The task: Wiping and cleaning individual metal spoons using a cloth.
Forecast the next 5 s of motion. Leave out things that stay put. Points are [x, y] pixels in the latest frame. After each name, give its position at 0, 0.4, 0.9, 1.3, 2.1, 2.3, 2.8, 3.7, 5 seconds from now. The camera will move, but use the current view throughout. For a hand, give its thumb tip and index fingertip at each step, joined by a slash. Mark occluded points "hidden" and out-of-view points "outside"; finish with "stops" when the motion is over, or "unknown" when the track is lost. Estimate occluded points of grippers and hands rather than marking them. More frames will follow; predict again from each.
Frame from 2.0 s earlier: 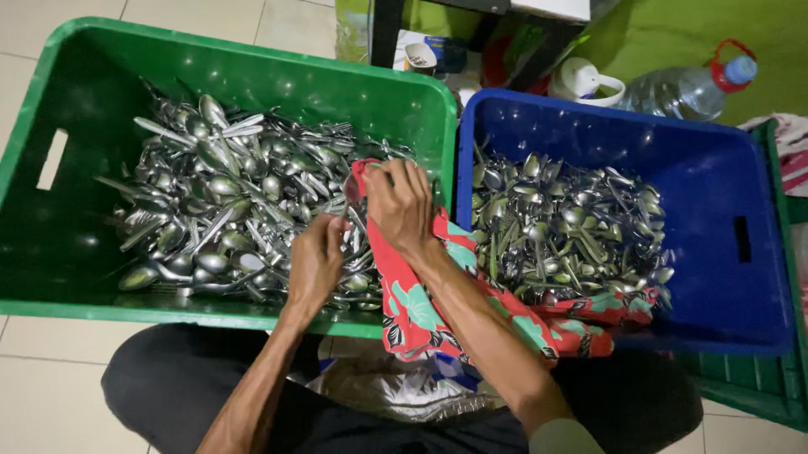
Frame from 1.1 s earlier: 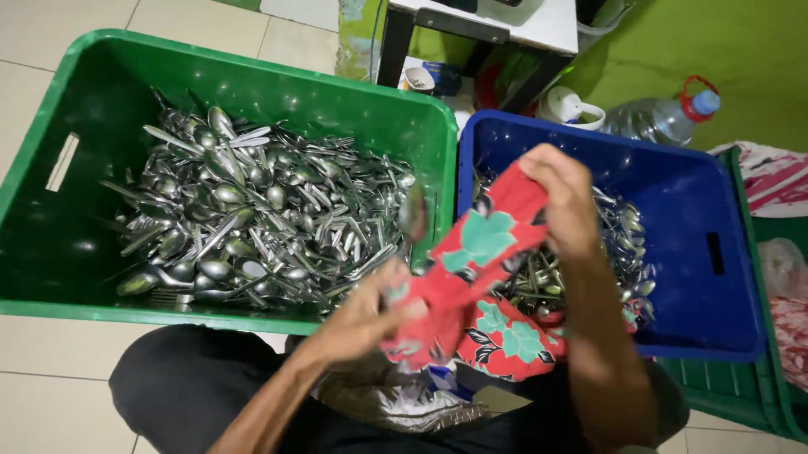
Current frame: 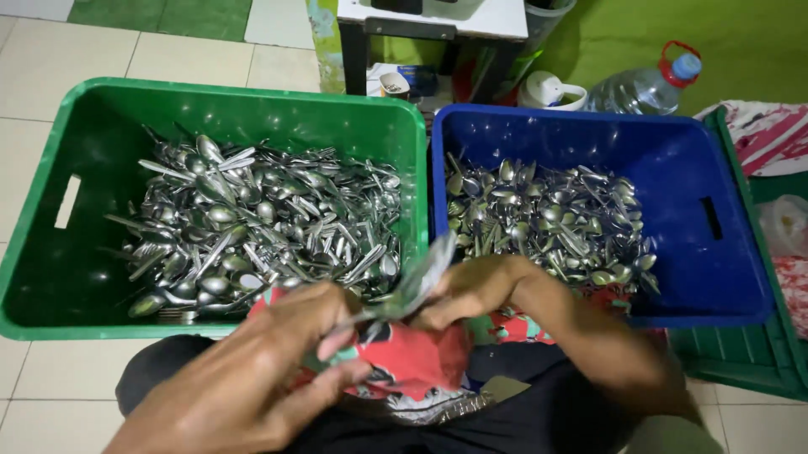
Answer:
red floral cloth: [410, 351] [405, 344] [404, 308] [356, 321] [394, 307] [392, 301] [390, 304] [391, 290] [406, 315]
metal spoon: [394, 303] [371, 336] [351, 245] [385, 377] [320, 215] [324, 218] [314, 213] [333, 220] [193, 222]
left hand: [351, 373]/[325, 355] [348, 385]/[337, 374] [399, 306]/[358, 319] [367, 378]/[334, 381] [310, 216]/[324, 235] [325, 226]/[336, 246] [314, 228]/[321, 235] [330, 237]/[343, 251] [170, 206]/[180, 207]
right hand: [422, 312]/[392, 309] [436, 311]/[437, 311] [453, 305]/[406, 274] [472, 375]/[472, 348] [340, 219]/[329, 183] [338, 218]/[324, 192] [348, 210]/[343, 190] [387, 173]/[386, 172] [323, 280]/[313, 264]

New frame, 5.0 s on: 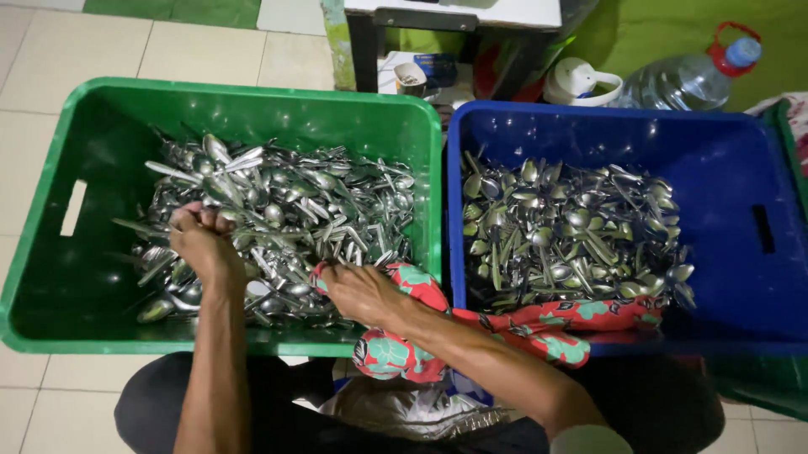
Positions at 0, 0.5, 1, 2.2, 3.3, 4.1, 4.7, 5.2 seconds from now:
red floral cloth: [423, 322] [407, 322] [399, 309] [425, 295] [410, 324] [412, 302] stops
metal spoon: [208, 224] [315, 230] [348, 241] hidden hidden hidden hidden hidden
metal spoon: hidden hidden hidden hidden [318, 224] [332, 211] [351, 210] [363, 232]
left hand: [185, 208]/[195, 209] [318, 209]/[308, 189] [356, 238]/[357, 228] [360, 175]/[360, 166] [313, 218]/[307, 230] [300, 221]/[307, 231] [321, 220]/[320, 234] [320, 223]/[343, 240]
right hand: [338, 283]/[328, 267] [336, 247]/[335, 237] [374, 252]/[363, 239] [432, 191]/[427, 182] [334, 229]/[330, 217] [394, 180]/[398, 175] [389, 206]/[373, 213] [388, 190]/[390, 188]

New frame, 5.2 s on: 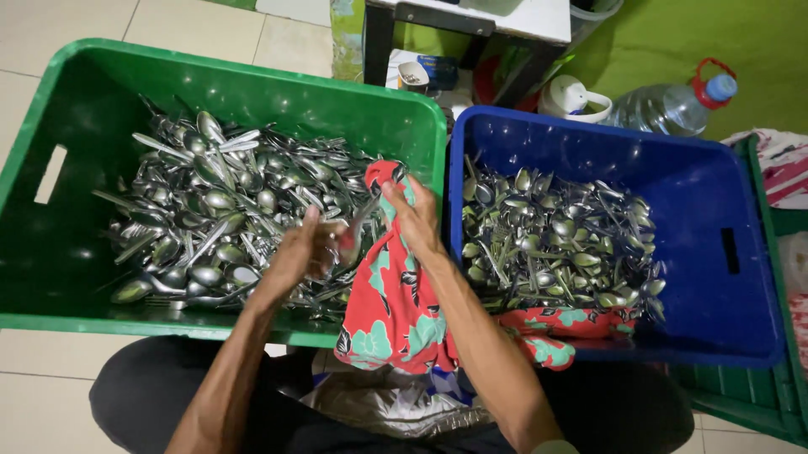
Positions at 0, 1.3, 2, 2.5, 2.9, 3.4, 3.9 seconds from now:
red floral cloth: [398, 296] [398, 320] [401, 325] [402, 326] [390, 319] [395, 334] [396, 327]
metal spoon: [357, 224] [325, 230] [325, 227] [313, 227] [306, 226] [330, 238] [346, 259]
left hand: [315, 211]/[336, 231] [332, 221]/[315, 221] [323, 222]/[315, 228] [306, 202]/[317, 196] [285, 199]/[305, 203] [311, 216]/[348, 218] [320, 213]/[358, 207]
right hand: [387, 185]/[387, 183] [348, 223]/[336, 204] [348, 228]/[329, 206] [335, 251]/[332, 242] [350, 219]/[346, 203] [330, 229]/[330, 216] [346, 222]/[349, 210]

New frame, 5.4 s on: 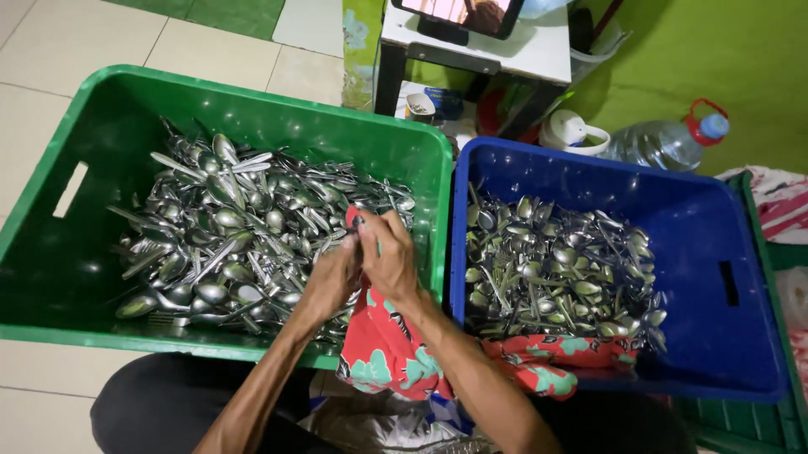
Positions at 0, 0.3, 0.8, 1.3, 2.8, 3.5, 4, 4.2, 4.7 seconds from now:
red floral cloth: [394, 338] [407, 351] [404, 356] [402, 357] [416, 366] [400, 364] [389, 334] [396, 324] [392, 337]
metal spoon: [356, 242] [323, 234] [332, 259] [306, 244] hidden hidden hidden hidden hidden
metal spoon: hidden hidden hidden hidden hidden [285, 229] [302, 207] [296, 199] [340, 226]
left hand: [346, 240]/[351, 276] [307, 223]/[335, 217] [316, 220]/[328, 205] [286, 213]/[308, 211] [353, 228]/[345, 232] [298, 235]/[296, 223] [286, 232]/[295, 239] [285, 233]/[292, 237] [320, 246]/[330, 265]
right hand: [362, 232]/[358, 214] [333, 260]/[334, 227] [331, 262]/[335, 266] [319, 279]/[310, 259] [339, 304]/[338, 302] [327, 301]/[342, 300] [340, 256]/[341, 246] [380, 218]/[375, 217] [362, 223]/[358, 199]

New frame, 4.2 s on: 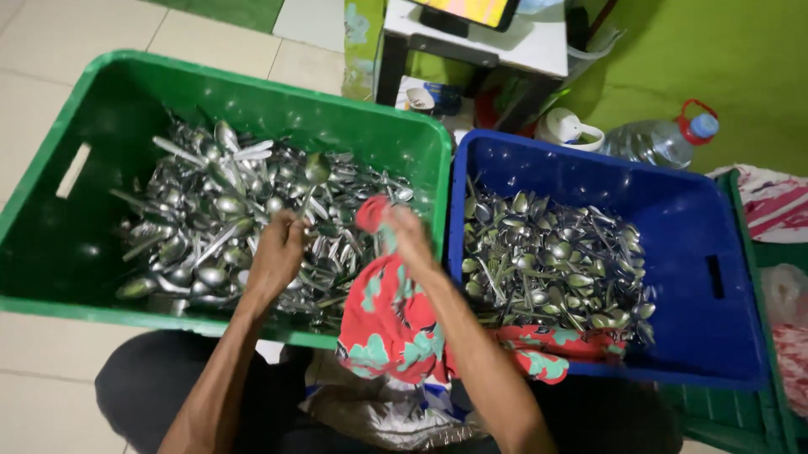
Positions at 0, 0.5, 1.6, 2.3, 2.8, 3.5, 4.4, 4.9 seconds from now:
metal spoon: [309, 189] [352, 217] [348, 236] [356, 221] [329, 209] [356, 235] stops
left hand: [298, 221]/[304, 226] [331, 235]/[340, 253] [336, 255]/[324, 262] [334, 243]/[340, 263] [321, 236]/[323, 248] [344, 249]/[346, 256] [344, 246]/[349, 256] [346, 261]/[346, 252]
right hand: [387, 213]/[382, 212] [372, 214]/[370, 191] [361, 226]/[353, 216] [364, 224]/[357, 206] [394, 204]/[392, 188] [371, 215]/[372, 210] [380, 208]/[383, 204] [375, 214]/[372, 205]

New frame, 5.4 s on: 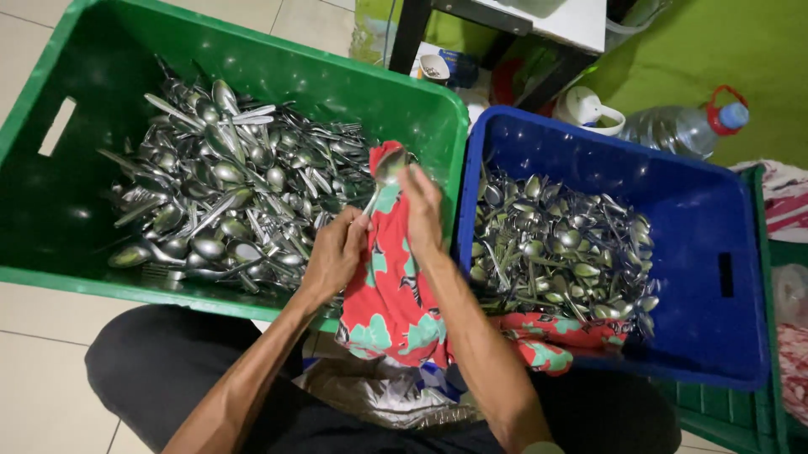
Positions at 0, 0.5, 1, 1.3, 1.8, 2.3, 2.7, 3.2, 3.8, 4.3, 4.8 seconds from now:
red floral cloth: [394, 284] [398, 292] [403, 288] [396, 291] [387, 317] [382, 309] [388, 325] [393, 328] [380, 294] [379, 306] [378, 319]
metal spoon: [379, 187] [405, 185] [417, 180] [412, 177] [299, 227] [267, 225] [307, 214] [293, 216] [328, 240] [332, 235] [277, 210]
left hand: [362, 217]/[366, 231] [393, 246]/[379, 245] [387, 262]/[383, 258] [379, 248]/[368, 257] [259, 152]/[298, 180] [204, 151]/[247, 152] [295, 171]/[316, 172] [263, 174]/[283, 180] [268, 164]/[299, 174] [301, 176]/[322, 190] [237, 149]/[263, 165]
right hand: [410, 170]/[395, 165] [404, 171]/[391, 179] [421, 163]/[403, 170] [410, 169]/[395, 177] [318, 257]/[320, 270] [347, 214]/[342, 232] [315, 243]/[313, 232] [313, 250]/[303, 230] [361, 205]/[356, 197] [331, 230]/[317, 233] [322, 243]/[305, 250]

